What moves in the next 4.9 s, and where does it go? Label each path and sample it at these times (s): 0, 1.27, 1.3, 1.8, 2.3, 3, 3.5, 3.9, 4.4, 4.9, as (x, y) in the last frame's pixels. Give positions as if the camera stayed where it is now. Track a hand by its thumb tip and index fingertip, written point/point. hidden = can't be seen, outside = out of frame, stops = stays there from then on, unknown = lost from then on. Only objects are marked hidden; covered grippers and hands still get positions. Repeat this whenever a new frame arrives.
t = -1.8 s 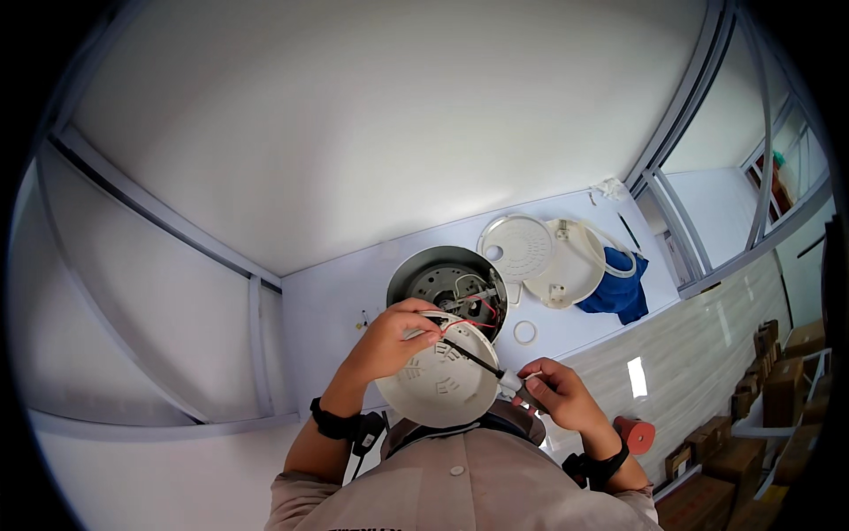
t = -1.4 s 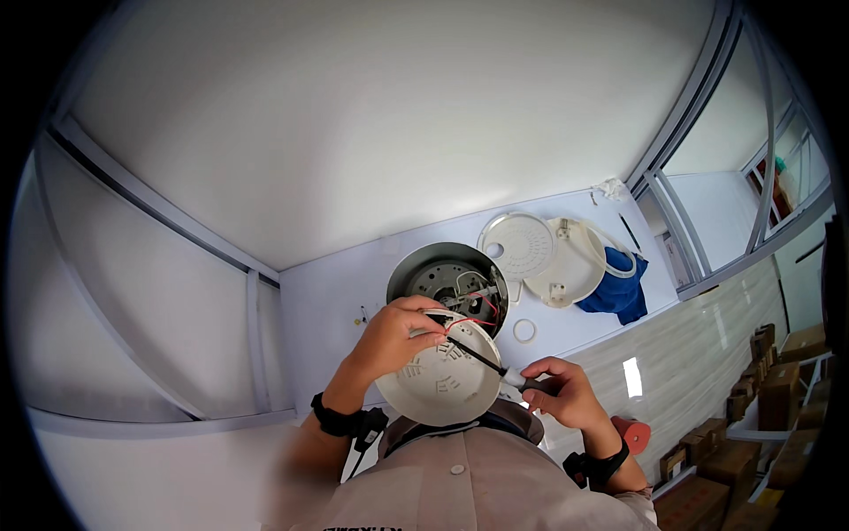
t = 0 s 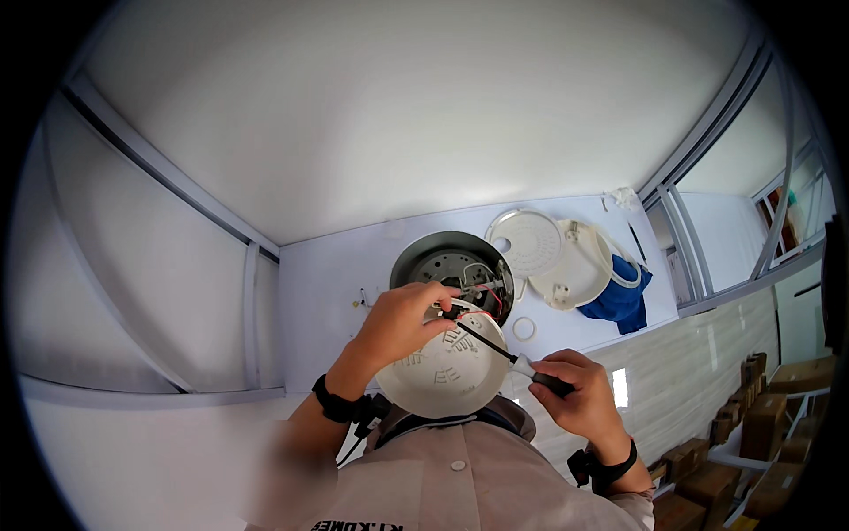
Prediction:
gray-handled screwdriver: (521, 365) (525, 360) (525, 360) (527, 351) (523, 346) (515, 341) (517, 341) (518, 341) (521, 344) (524, 332)
left hand: (452, 326)/(440, 308) (454, 322)/(475, 302) (455, 322)/(481, 301) (454, 315)/(486, 294) (440, 311)/(463, 291) (435, 307)/(461, 287) (437, 309)/(463, 287) (439, 311)/(464, 291) (439, 314)/(465, 295) (430, 322)/(469, 292)
right hand: (534, 389)/(534, 368) (538, 383)/(539, 363) (537, 382)/(539, 362) (539, 375)/(540, 355) (537, 370)/(536, 347) (534, 363)/(530, 343) (536, 363)/(530, 341) (537, 364)/(533, 343) (540, 366)/(534, 345) (544, 347)/(540, 329)

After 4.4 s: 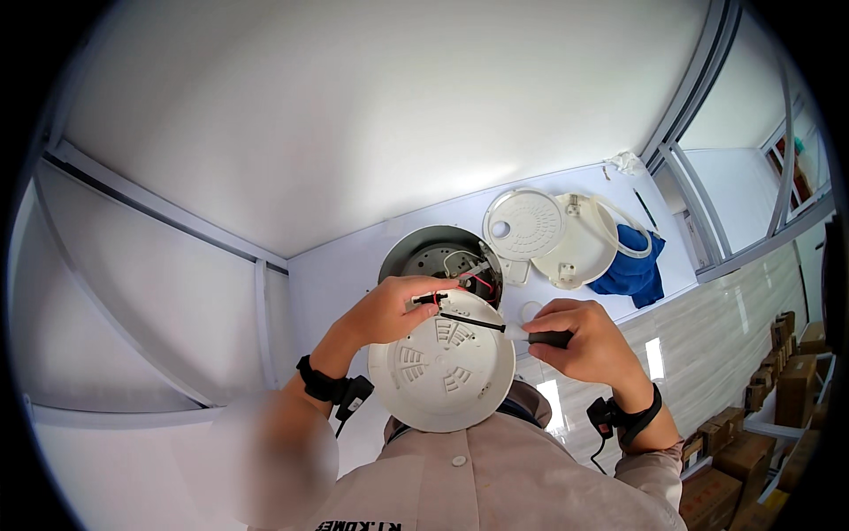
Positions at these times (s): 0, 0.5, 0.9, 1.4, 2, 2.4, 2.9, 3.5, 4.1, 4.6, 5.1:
gray-handled screwdriver: (515, 332) (518, 318) (519, 311) (523, 310) (524, 305) (529, 306) (530, 308) (527, 314) (519, 324) (517, 315) (512, 326)
left hand: (432, 308)/(457, 286) (424, 317)/(460, 282) (424, 319)/(456, 289) (431, 321)/(456, 288) (441, 320)/(453, 287) (440, 325)/(455, 289) (443, 328)/(450, 285) (456, 349)/(452, 290) (454, 342)/(446, 285) (449, 328)/(446, 281) (440, 333)/(437, 292)
right hand: (538, 353)/(529, 331) (542, 333)/(534, 314) (543, 321)/(535, 302) (556, 323)/(558, 292) (571, 303)/(578, 272) (569, 293)/(574, 270) (573, 295)/(578, 268) (574, 300)/(577, 282) (557, 335)/(564, 306) (557, 323)/(566, 290) (561, 343)/(565, 311)

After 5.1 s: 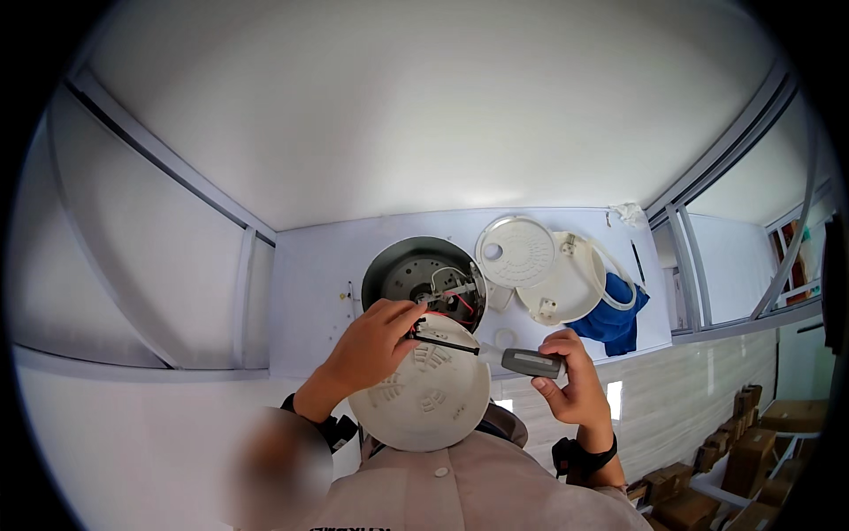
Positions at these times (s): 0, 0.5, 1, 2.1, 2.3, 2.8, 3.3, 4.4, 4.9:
round white plastic cooker base cover: (419, 381) (440, 410) (430, 421) (425, 421) (435, 420) (437, 417) (431, 414) stops
gray-handled screwdriver: (488, 353) (510, 377) (506, 380) (501, 382) (511, 376) (499, 376) (494, 373) (497, 369) (498, 361)
left hand: (416, 345)/(422, 304) (436, 379)/(436, 340) (414, 398)/(423, 355) (407, 395)/(419, 369) (414, 394)/(426, 368) (413, 399)/(423, 374) (406, 399)/(415, 375) (408, 393)/(414, 374) (411, 388)/(408, 378)
right hand: (531, 379)/(542, 350) (555, 392)/(562, 362) (553, 370)/(549, 365) (546, 386)/(551, 365) (548, 371)/(552, 356) (538, 375)/(539, 365) (535, 375)/(540, 345) (539, 371)/(541, 345) (541, 354)/(539, 340)

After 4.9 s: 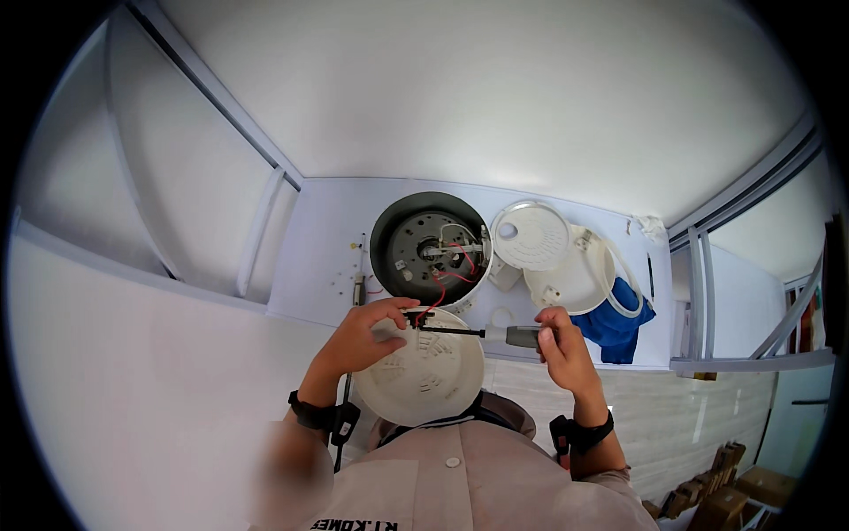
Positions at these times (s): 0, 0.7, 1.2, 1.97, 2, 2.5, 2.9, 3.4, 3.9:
gray-handled screwdriver: (492, 335) (498, 338) (500, 336) (498, 336) (497, 334) (499, 332) (495, 327) (502, 326) (551, 331)
left hand: (400, 341)/(398, 329) (402, 327)/(404, 329) (404, 328)/(406, 328) (408, 331)/(402, 327) (408, 331)/(401, 326) (407, 328)/(401, 323) (404, 324)/(399, 321) (401, 327)/(396, 322) (388, 321)/(391, 322)
right hand: (536, 337)/(538, 323) (544, 336)/(543, 325) (545, 333)/(546, 325) (542, 341)/(545, 325) (540, 344)/(545, 325) (540, 331)/(539, 322) (531, 342)/(535, 318) (537, 341)/(541, 319) (607, 319)/(598, 303)

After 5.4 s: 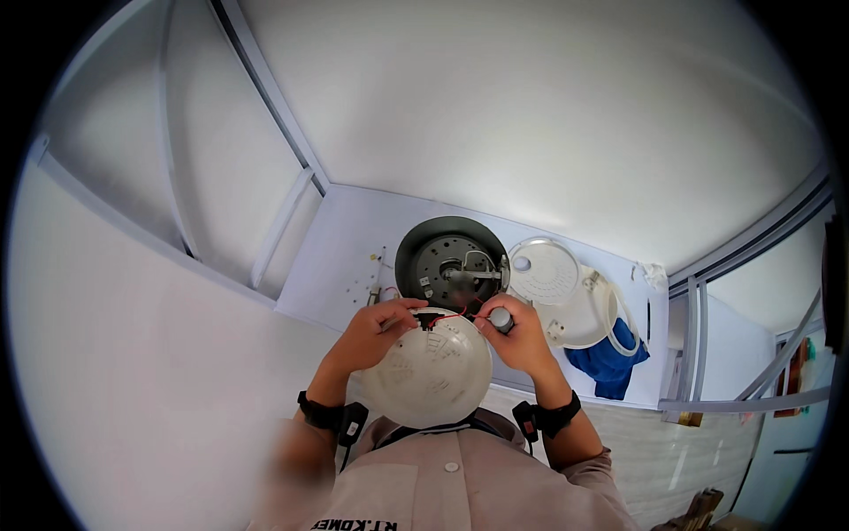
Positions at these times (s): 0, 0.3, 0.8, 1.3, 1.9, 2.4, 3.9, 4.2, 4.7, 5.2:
round white plastic cooker base cover: (427, 368) (431, 364) (435, 363) (442, 368) (437, 388) (436, 388) (455, 384) stops
gray-handled screwdriver: (500, 319) (495, 327) (510, 319) (490, 308) (533, 311) (531, 295) (483, 334) (482, 339) (489, 338) (495, 330)
left hand: (403, 329)/(412, 328) (415, 319)/(420, 320) (420, 318)/(424, 317) (431, 317)/(431, 315) (431, 342)/(428, 336) (428, 343)/(426, 336) (450, 331)/(448, 327) (452, 336)/(450, 331) stops
right hand: (477, 321)/(482, 313) (477, 328)/(480, 319) (493, 324)/(496, 315) (481, 314)/(481, 306) (512, 315)/(514, 308) (508, 294)/(512, 290) (480, 342)/(472, 329) (482, 346)/(473, 333) (485, 347)/(477, 334) (480, 336)/(484, 329)

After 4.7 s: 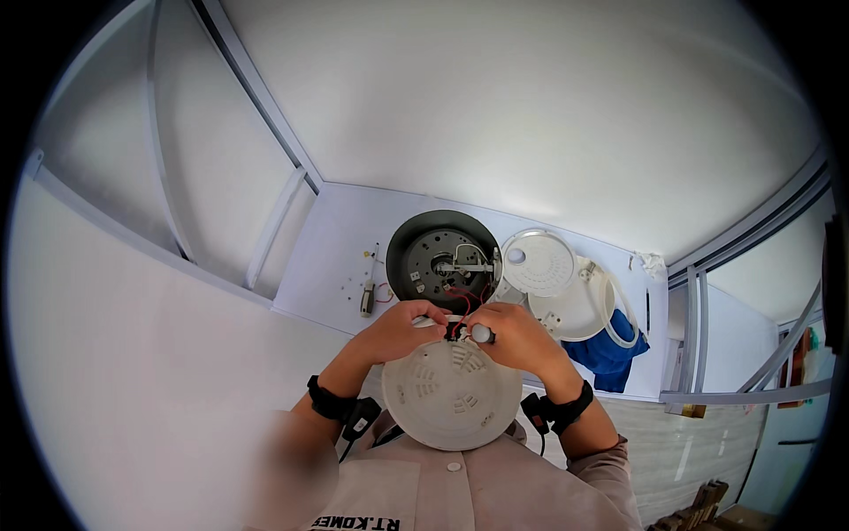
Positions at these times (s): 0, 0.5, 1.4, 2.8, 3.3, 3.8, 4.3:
gray-handled screwdriver: (483, 333) (488, 325) (475, 338) (529, 328) (560, 356) (529, 347) (525, 348)
left hand: (444, 331)/(442, 329) (443, 333)/(440, 329) (447, 346)/(448, 325) (443, 348)/(446, 337) stops
right hand: (479, 342)/(470, 329) (474, 332)/(477, 324) (473, 343)/(470, 334) (500, 327)/(511, 312) (631, 346)/(616, 333) (583, 334)/(573, 334) (578, 330)/(570, 331)

